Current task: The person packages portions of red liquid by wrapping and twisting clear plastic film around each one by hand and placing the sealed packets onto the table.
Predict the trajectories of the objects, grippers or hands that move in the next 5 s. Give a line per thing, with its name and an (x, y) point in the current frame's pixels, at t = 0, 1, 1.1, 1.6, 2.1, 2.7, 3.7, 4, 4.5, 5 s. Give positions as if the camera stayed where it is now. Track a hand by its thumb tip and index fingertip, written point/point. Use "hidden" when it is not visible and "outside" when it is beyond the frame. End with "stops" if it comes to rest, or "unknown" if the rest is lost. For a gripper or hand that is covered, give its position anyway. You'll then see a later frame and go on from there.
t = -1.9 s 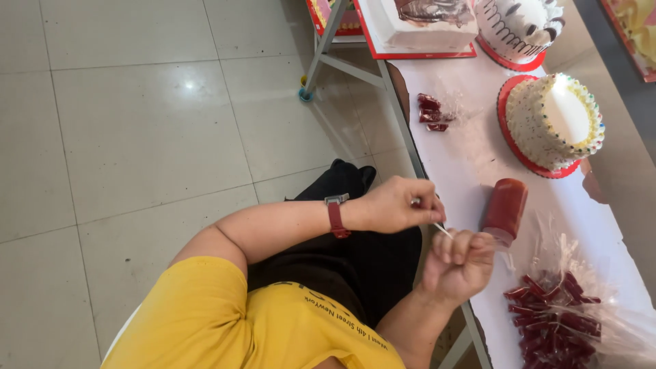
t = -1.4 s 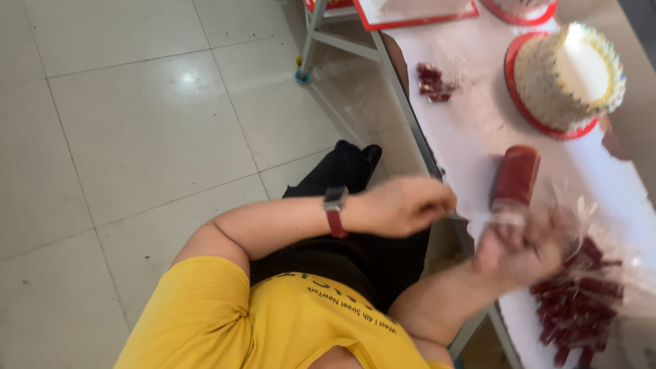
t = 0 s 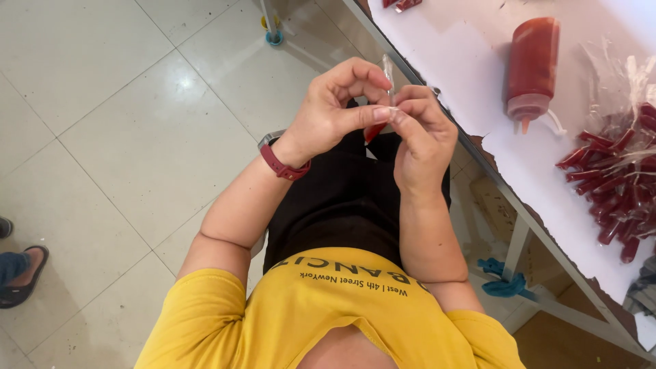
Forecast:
clear plastic packet of red liquid: (378, 125) (384, 135) (388, 139) (422, 154) (567, 189) hidden hidden hidden (591, 144) (630, 137)
clear plastic packet of red liquid: hidden hidden hidden hidden hidden hidden (371, 93) (340, 95) (376, 93) (371, 96)
left hand: (382, 107)/(384, 83) (399, 108)/(413, 111) (408, 115)/(420, 118) (413, 162)/(415, 162) (397, 117)/(409, 88) (340, 41)/(344, 18) (381, 99)/(386, 78) (381, 87)/(391, 96) (391, 67)/(398, 80) (388, 74)/(397, 86)
right hand: (392, 112)/(395, 112) (462, 116)/(455, 114) (471, 116)/(461, 115) (524, 127)/(508, 134) outside (464, 58)/(473, 46) (392, 84)/(392, 66) (505, 117)/(539, 91) (644, 204)/(648, 199) outside

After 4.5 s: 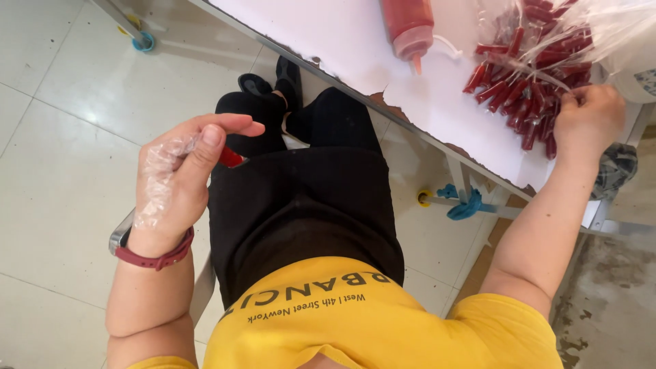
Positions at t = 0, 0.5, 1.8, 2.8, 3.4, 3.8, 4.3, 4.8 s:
clear plastic packet of red liquid: (507, 62) (538, 46) hidden hidden hidden hidden hidden hidden
clear plastic packet of red liquid: (220, 154) (218, 156) (259, 178) (287, 177) (240, 141) (262, 157) (275, 142) (291, 188)
left hand: (216, 125)/(244, 122) (221, 130)/(248, 128) (223, 153)/(267, 152) (275, 158)/(297, 161) (224, 129)/(230, 130) (252, 145)/(253, 143) (265, 146)/(260, 145) (297, 185)/(299, 182)
right hand: (573, 105)/(576, 99) (583, 30)/(584, 27) (268, 114)/(263, 117) (312, 62)/(302, 74) (259, 162)/(236, 131) (288, 140)/(260, 147) (289, 148)/(288, 135) (323, 127)/(327, 123)

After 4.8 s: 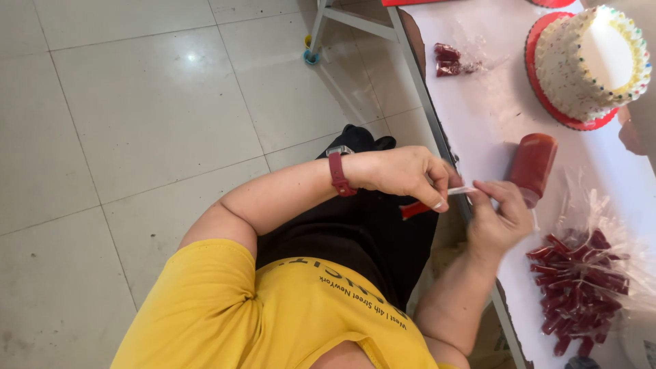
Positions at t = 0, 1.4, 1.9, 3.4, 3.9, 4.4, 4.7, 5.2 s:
clear plastic packet of red liquid: (420, 206) (453, 171) (454, 176) (458, 214) (457, 160) (444, 170) (456, 164) (456, 179)
left hand: (447, 205)/(446, 205) (448, 167)/(455, 174) (445, 183)/(444, 186) (454, 213)/(451, 199) (445, 167)/(447, 162) (445, 170)/(449, 165) (448, 160)/(453, 155) (452, 181)/(468, 165)
right hand: (470, 186)/(477, 186) (445, 169)/(456, 170) (445, 184)/(451, 184) (580, 241)/(554, 242) (507, 200)/(498, 196) (483, 175)/(478, 167) (439, 168)/(458, 175) (451, 178)/(458, 179)

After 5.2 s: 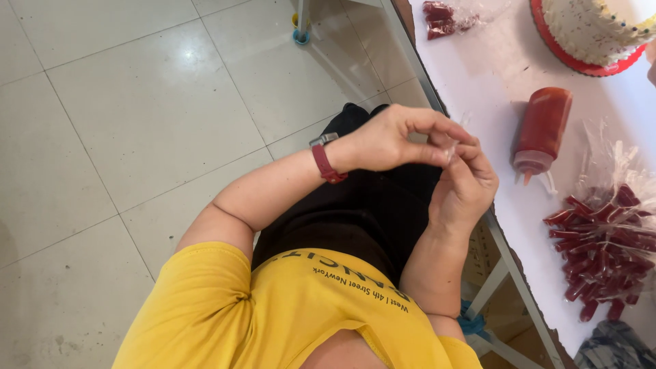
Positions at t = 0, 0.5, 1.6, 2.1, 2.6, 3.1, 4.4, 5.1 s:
clear plastic packet of red liquid: (451, 152) (427, 156) (411, 159) (406, 175) (422, 189) (493, 217) hidden hidden
clear plastic packet of red liquid: hidden hidden hidden hidden hidden hidden (461, 32) (391, 122)
left hand: (446, 154)/(463, 136) (444, 135)/(447, 115) (432, 134)/(444, 139) (441, 157)/(443, 162) (456, 179)/(456, 190) (455, 173)/(467, 168) (382, 28)/(395, 10) (412, 91)/(432, 91)
right hand: (446, 151)/(454, 151) (443, 144)/(448, 141) (468, 147)/(459, 143) (494, 158)/(491, 152) (546, 175)/(540, 174) (635, 209)/(629, 203) (477, 21)/(475, 26) (447, 75)/(447, 75)

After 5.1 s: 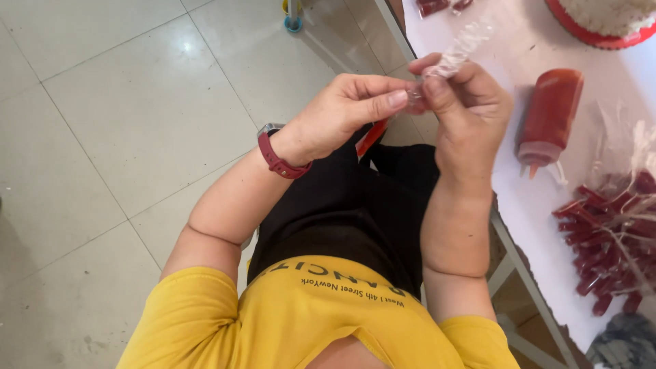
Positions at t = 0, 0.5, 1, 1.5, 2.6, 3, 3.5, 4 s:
clear plastic packet of red liquid: (377, 129) (403, 162) (427, 184) (404, 117) (426, 156) (418, 160) (426, 211) (410, 167)
left hand: (397, 96)/(420, 92) (414, 134)/(438, 141) (433, 168)/(440, 179) (392, 99)/(402, 104) (433, 151)/(436, 145) (409, 165)/(402, 161) (424, 218)/(425, 215) (405, 165)/(407, 167)
right hand: (435, 74)/(435, 75) (461, 105)/(452, 105) (512, 115)/(490, 121) (402, 130)/(411, 115) (443, 161)/(430, 145) (424, 167)/(432, 154) (464, 163)/(465, 163) (504, 193)/(512, 197)

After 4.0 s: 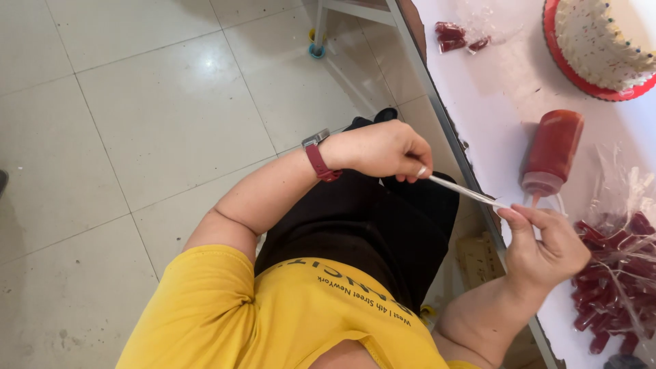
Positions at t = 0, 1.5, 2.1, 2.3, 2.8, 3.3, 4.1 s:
clear plastic packet of red liquid: (428, 176) (447, 175) (443, 169) (433, 192) (450, 199) (428, 177) (435, 161)
left hand: (426, 172)/(427, 175) (453, 163)/(446, 161) (446, 161)/(428, 161) (447, 183)/(429, 176) (441, 202)/(459, 183) (433, 144)/(439, 141) (441, 151)/(449, 127)
right hand: (512, 207)/(520, 211) (456, 178)/(460, 176) (491, 210)/(471, 209) (515, 203)/(496, 205) (581, 199)/(552, 196) (434, 166)/(419, 167) (444, 156)/(444, 160)

